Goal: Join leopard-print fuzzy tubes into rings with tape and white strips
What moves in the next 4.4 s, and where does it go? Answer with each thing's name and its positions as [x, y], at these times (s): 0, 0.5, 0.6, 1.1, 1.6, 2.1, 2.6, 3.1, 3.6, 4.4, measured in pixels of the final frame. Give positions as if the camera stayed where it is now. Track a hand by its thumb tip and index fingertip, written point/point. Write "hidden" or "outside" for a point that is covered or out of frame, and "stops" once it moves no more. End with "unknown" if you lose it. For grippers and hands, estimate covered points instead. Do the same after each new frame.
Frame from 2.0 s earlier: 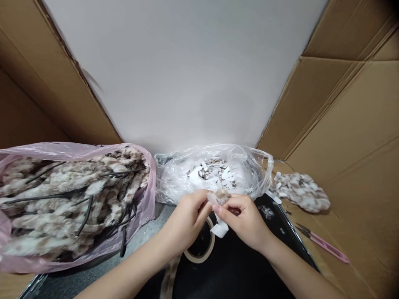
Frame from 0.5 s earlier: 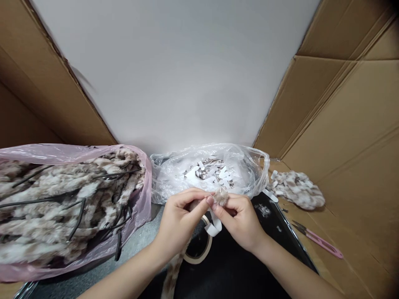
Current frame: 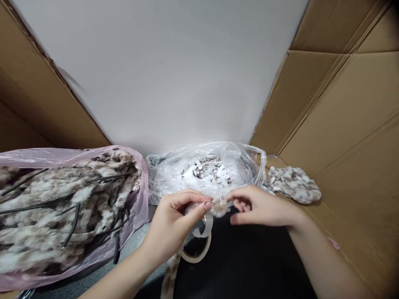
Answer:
leopard-print fuzzy tube: [171, 268] [235, 228] [235, 230] [232, 223] [229, 222] [226, 224] [176, 283] [169, 292] [173, 282] [172, 285]
piece of white tape: [206, 224] [212, 221] [213, 220] [221, 210] [211, 207] [220, 212] [218, 207] [222, 205] [212, 213] [212, 236]
left hand: [211, 206]/[213, 206] [220, 253]/[237, 239] [219, 261]/[239, 246] [219, 229]/[228, 231] [216, 219]/[221, 222] [222, 217]/[222, 223] [225, 217]/[216, 214] [222, 215]/[219, 211] [207, 204]/[203, 197] [214, 219]/[215, 218]
right hand: [228, 221]/[224, 210] [217, 215]/[235, 239] [217, 222]/[232, 237] [214, 209]/[220, 209] [213, 208]/[221, 215] [217, 213]/[226, 216] [212, 219]/[222, 220] [218, 219]/[221, 222] [224, 223]/[217, 233] [227, 193]/[221, 192]

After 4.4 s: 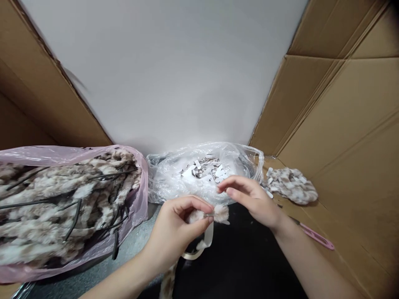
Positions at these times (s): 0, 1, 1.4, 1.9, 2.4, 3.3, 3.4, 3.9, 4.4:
leopard-print fuzzy tube: [169, 277] [227, 225] [184, 277] [185, 276] [180, 277] [174, 294] [174, 293] [177, 281] [178, 271]
piece of white tape: [209, 232] [217, 209] [217, 207] [216, 205] [215, 211] [221, 224] [220, 225] [216, 225] [203, 206]
left hand: [211, 216]/[212, 215] [217, 246]/[227, 246] [216, 228]/[226, 231] [210, 222]/[218, 225] [210, 215]/[210, 224] [206, 220]/[215, 221] [205, 219]/[212, 221] [212, 217]/[214, 213] [207, 208]/[205, 208]
right hand: [224, 191]/[219, 191] [215, 213]/[218, 214] [213, 217]/[219, 218] [215, 212]/[222, 215] [216, 215]/[216, 221] [226, 222]/[223, 235] [227, 221]/[221, 233] [226, 223]/[218, 237] [223, 224]/[217, 228]

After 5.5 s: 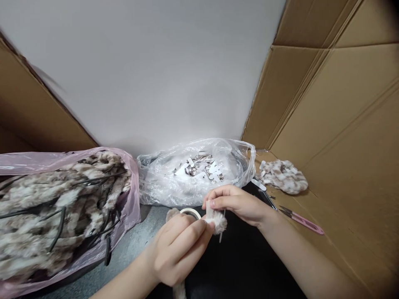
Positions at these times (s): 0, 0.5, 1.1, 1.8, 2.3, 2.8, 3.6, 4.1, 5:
leopard-print fuzzy tube: [180, 288] [180, 275] [179, 274] [176, 276] [177, 272] [174, 263] [173, 262] [168, 275] [166, 271]
left hand: [205, 234]/[212, 231] [207, 224]/[215, 223] [210, 217]/[212, 216] [209, 221]/[200, 229] [204, 211]/[204, 213] [206, 219]/[206, 209] [203, 214]/[203, 220] [199, 215]/[189, 229] [203, 218]/[188, 235]
right hand: [207, 207]/[208, 211] [209, 206]/[211, 210] [209, 202]/[209, 210] [209, 215]/[210, 223] [205, 224]/[205, 215] [209, 212]/[208, 215] [207, 211]/[210, 214] [204, 223]/[205, 215] [206, 222]/[209, 221]

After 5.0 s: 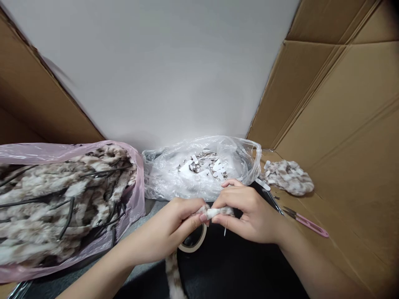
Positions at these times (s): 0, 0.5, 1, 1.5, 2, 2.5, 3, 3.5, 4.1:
leopard-print fuzzy tube: [172, 264] [172, 263] [172, 261] [170, 257] [171, 262] [165, 267] [180, 234] [217, 192] [198, 223]
piece of white tape: [212, 213] [214, 205] [212, 211] [213, 210] [213, 207] [199, 203] hidden hidden hidden
left hand: [208, 214]/[193, 230] [200, 212]/[205, 202] [213, 215]/[203, 216] [206, 213]/[204, 218] [209, 219]/[206, 217] [201, 199]/[185, 220] [149, 172]/[153, 171] [159, 170]/[161, 183] [192, 182]/[193, 183]
right hand: [212, 219]/[214, 218] [214, 212]/[216, 211] [213, 216]/[216, 216] [213, 216]/[216, 217] [213, 214]/[214, 214] [216, 205]/[210, 185] unknown

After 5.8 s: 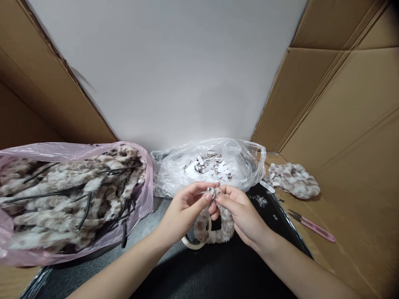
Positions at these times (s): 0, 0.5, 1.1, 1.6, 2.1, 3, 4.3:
leopard-print fuzzy tube: [218, 236] [217, 225] [210, 258] [213, 247] [210, 250] [210, 228] [204, 232]
left hand: [214, 194]/[219, 186] [208, 200]/[218, 194] [204, 190]/[203, 197] [200, 185]/[205, 183] [202, 198]/[206, 193] [209, 206]/[206, 222] [211, 204]/[204, 224]
right hand: [212, 192]/[213, 199] [210, 198]/[208, 196] [200, 215]/[201, 204] [205, 201]/[208, 204] [215, 191]/[217, 191] [207, 214]/[208, 206] [211, 200]/[209, 200]

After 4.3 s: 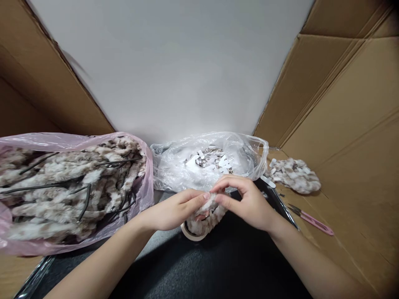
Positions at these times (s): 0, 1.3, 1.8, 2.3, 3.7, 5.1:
leopard-print fuzzy tube: [206, 224] [212, 240] [213, 230] [213, 223] [211, 240] [216, 245]
left hand: [214, 197]/[205, 217] [215, 197]/[212, 216] [214, 194]/[215, 196] [216, 194]/[213, 198] [221, 229]/[210, 222] [224, 236]/[212, 230]
right hand: [213, 193]/[211, 194] [215, 194]/[218, 200] [219, 186]/[221, 194] [220, 185]/[220, 191] [216, 225]/[223, 239] [218, 238]/[215, 251]

